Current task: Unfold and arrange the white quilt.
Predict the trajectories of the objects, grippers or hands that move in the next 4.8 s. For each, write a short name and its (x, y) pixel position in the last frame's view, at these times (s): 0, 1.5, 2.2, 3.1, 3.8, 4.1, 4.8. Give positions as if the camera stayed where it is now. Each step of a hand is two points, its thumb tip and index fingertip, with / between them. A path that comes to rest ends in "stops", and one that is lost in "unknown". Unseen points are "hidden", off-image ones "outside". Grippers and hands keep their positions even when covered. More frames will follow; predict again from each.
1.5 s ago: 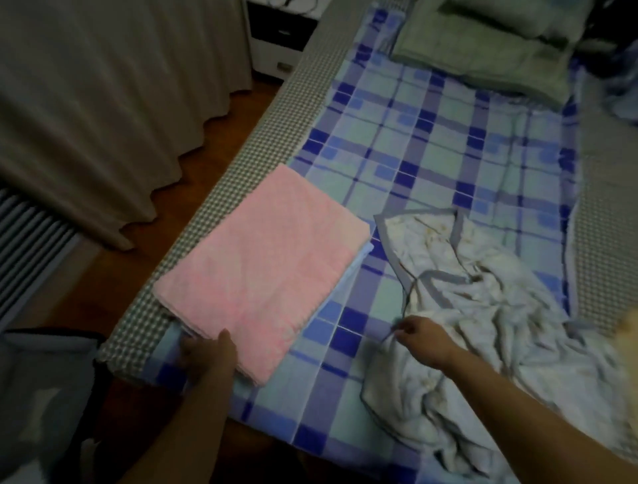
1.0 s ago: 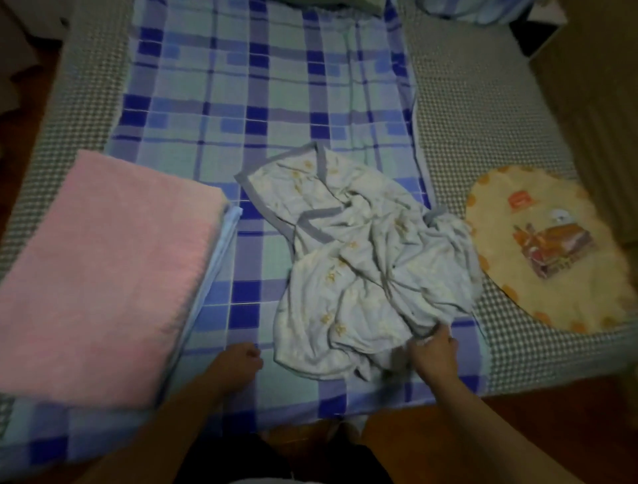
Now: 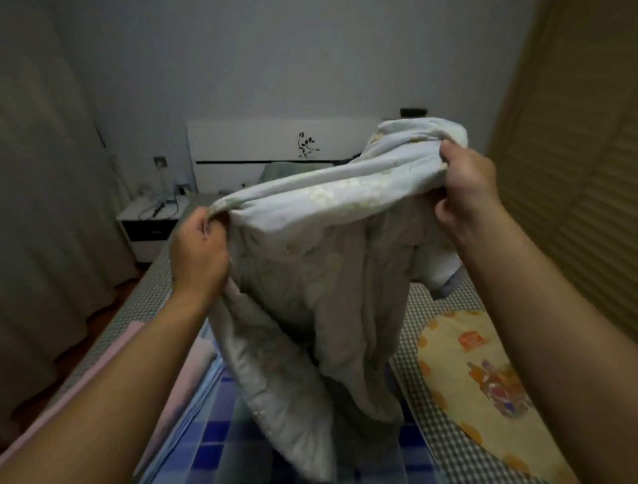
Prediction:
white floral quilt with grey trim: (324, 284) (344, 382) (312, 291) (274, 314) (251, 125) (275, 285) (292, 390)
left hand: (215, 215)/(222, 228) (375, 209)/(356, 217) (201, 168)/(205, 163) (149, 166)/(147, 171) outside (107, 332)/(119, 325) (158, 478)/(160, 480)
right hand: (437, 148)/(428, 145) (388, 267)/(366, 245) (463, 259)/(467, 232) (372, 207)/(372, 206) (524, 8)/(530, 5) (393, 353)/(398, 350) outside/(255, 430)

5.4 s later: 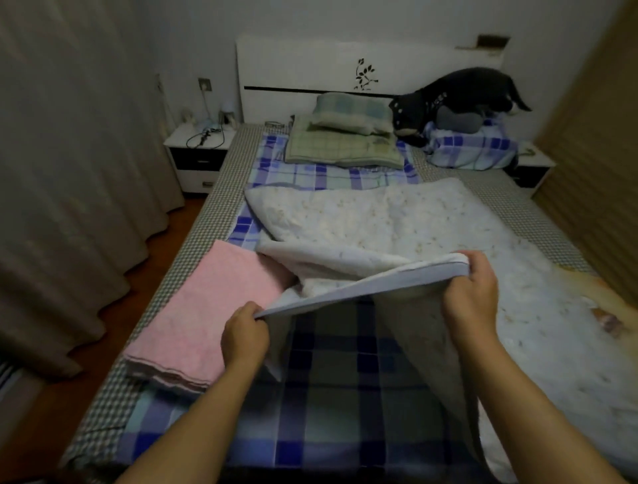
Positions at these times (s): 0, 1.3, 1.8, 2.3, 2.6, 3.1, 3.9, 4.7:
white floral quilt with grey trim: (429, 264) (321, 281) (337, 289) (368, 302) (370, 281) (353, 308) (351, 320) (332, 304)
left hand: (255, 321)/(263, 318) (40, 395)/(38, 389) (106, 347)/(81, 333) (292, 401)/(294, 380) (215, 382)/(227, 367) (298, 433)/(291, 370) (226, 384)/(213, 384) (251, 434)/(248, 436)
right hand: (464, 271)/(450, 257) (352, 378)/(341, 380) (372, 407)/(363, 402) (295, 379)/(293, 382) (377, 350)/(376, 345) (367, 422)/(377, 425) (503, 399)/(500, 400) (378, 387)/(382, 395)

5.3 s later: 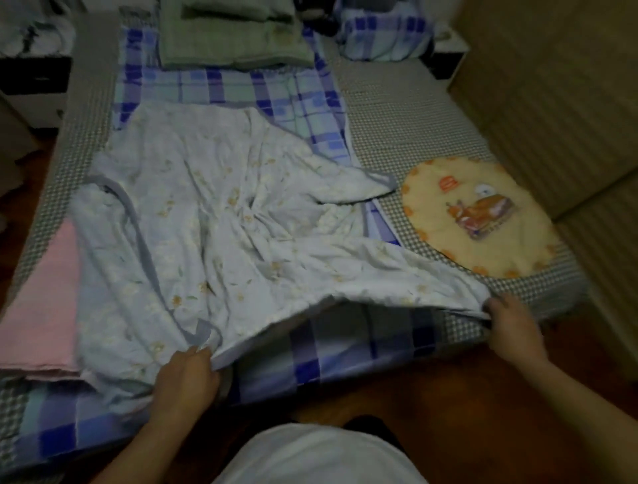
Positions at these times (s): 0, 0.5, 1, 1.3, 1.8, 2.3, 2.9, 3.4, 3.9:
white floral quilt with grey trim: (244, 234) (297, 262) (322, 331) (231, 310) (437, 392) (392, 364) (337, 315) (438, 66) hidden
left hand: (204, 379)/(203, 378) (312, 372)/(281, 323) unknown
right hand: (490, 332)/(491, 321) (358, 374)/(370, 383) (348, 286)/(343, 277) (438, 170)/(448, 173) (540, 397)/(521, 369) (448, 374)/(424, 341) (484, 401)/(457, 362) unknown

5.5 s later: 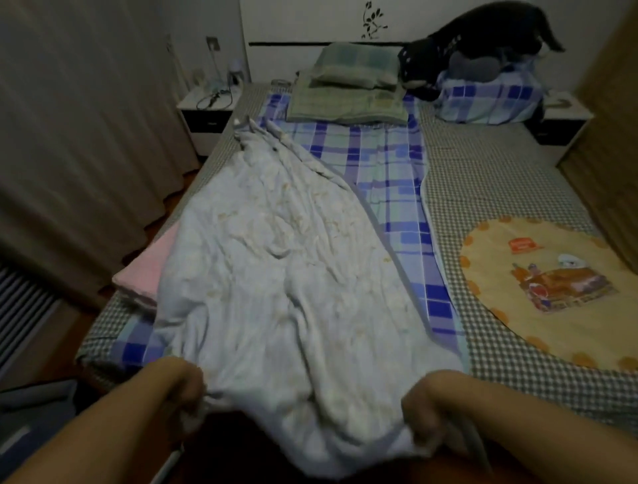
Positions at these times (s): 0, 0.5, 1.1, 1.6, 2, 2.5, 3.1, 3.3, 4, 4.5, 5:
white floral quilt with grey trim: hidden outside (425, 43) (370, 241) (332, 299) (331, 303) (328, 307) (326, 316) (343, 332) (345, 356) (336, 335)

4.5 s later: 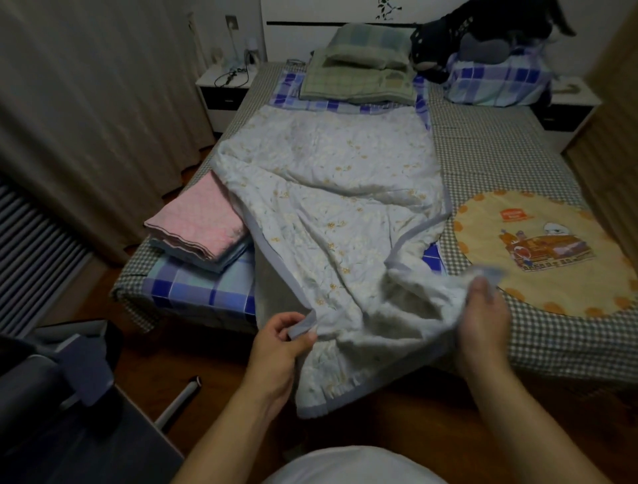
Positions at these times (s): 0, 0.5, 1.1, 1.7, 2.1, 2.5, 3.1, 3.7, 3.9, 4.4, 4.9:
white floral quilt with grey trim: (339, 239) (332, 217) (338, 215) (344, 213) (352, 198) (336, 156) (439, 133) (480, 206) (489, 195) (394, 235) outside
left hand: (316, 338)/(307, 320) (326, 317)/(324, 295) (331, 311)/(329, 297) (334, 309)/(335, 297) (362, 252)/(372, 215) (439, 139)/(452, 108) (404, 93)/(402, 102) (380, 215)/(375, 222) (363, 170)/(369, 173) (303, 241)/(302, 241) outside
right hand: (479, 277)/(459, 280) (334, 346)/(330, 316) (346, 328)/(348, 295) (348, 330)/(348, 298) (374, 261)/(374, 260) (519, 88)/(513, 76) unknown

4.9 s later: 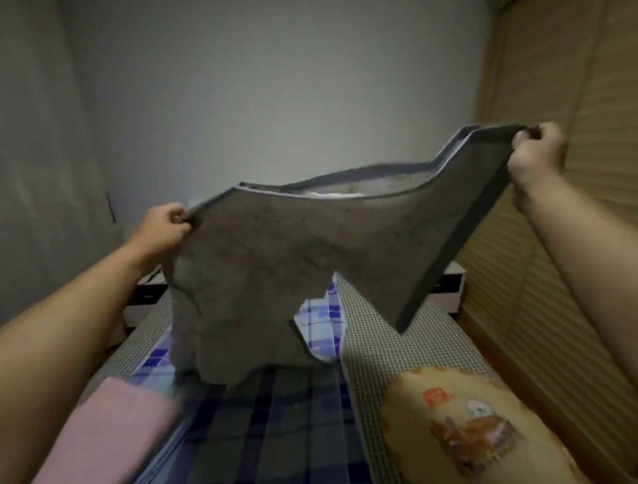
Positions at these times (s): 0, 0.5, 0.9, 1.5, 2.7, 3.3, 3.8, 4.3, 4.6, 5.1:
white floral quilt with grey trim: (299, 254) (334, 379) outside outside (358, 333) (370, 374) (396, 386) (410, 383) (406, 368) (372, 409)
left hand: (189, 228)/(193, 230) (230, 464)/(226, 467) outside outside (313, 298)/(312, 293) (365, 355)/(359, 362) (377, 386)/(376, 395) (401, 391)/(385, 381) (377, 373)/(379, 377) (288, 377)/(278, 396)
right hand: (512, 138)/(507, 135) (521, 379)/(519, 378) outside outside (445, 139)/(422, 121) (497, 191)/(456, 177) (569, 198)/(521, 169) (553, 133)/(536, 144) (578, 139)/(560, 147) (552, 209)/(542, 206)

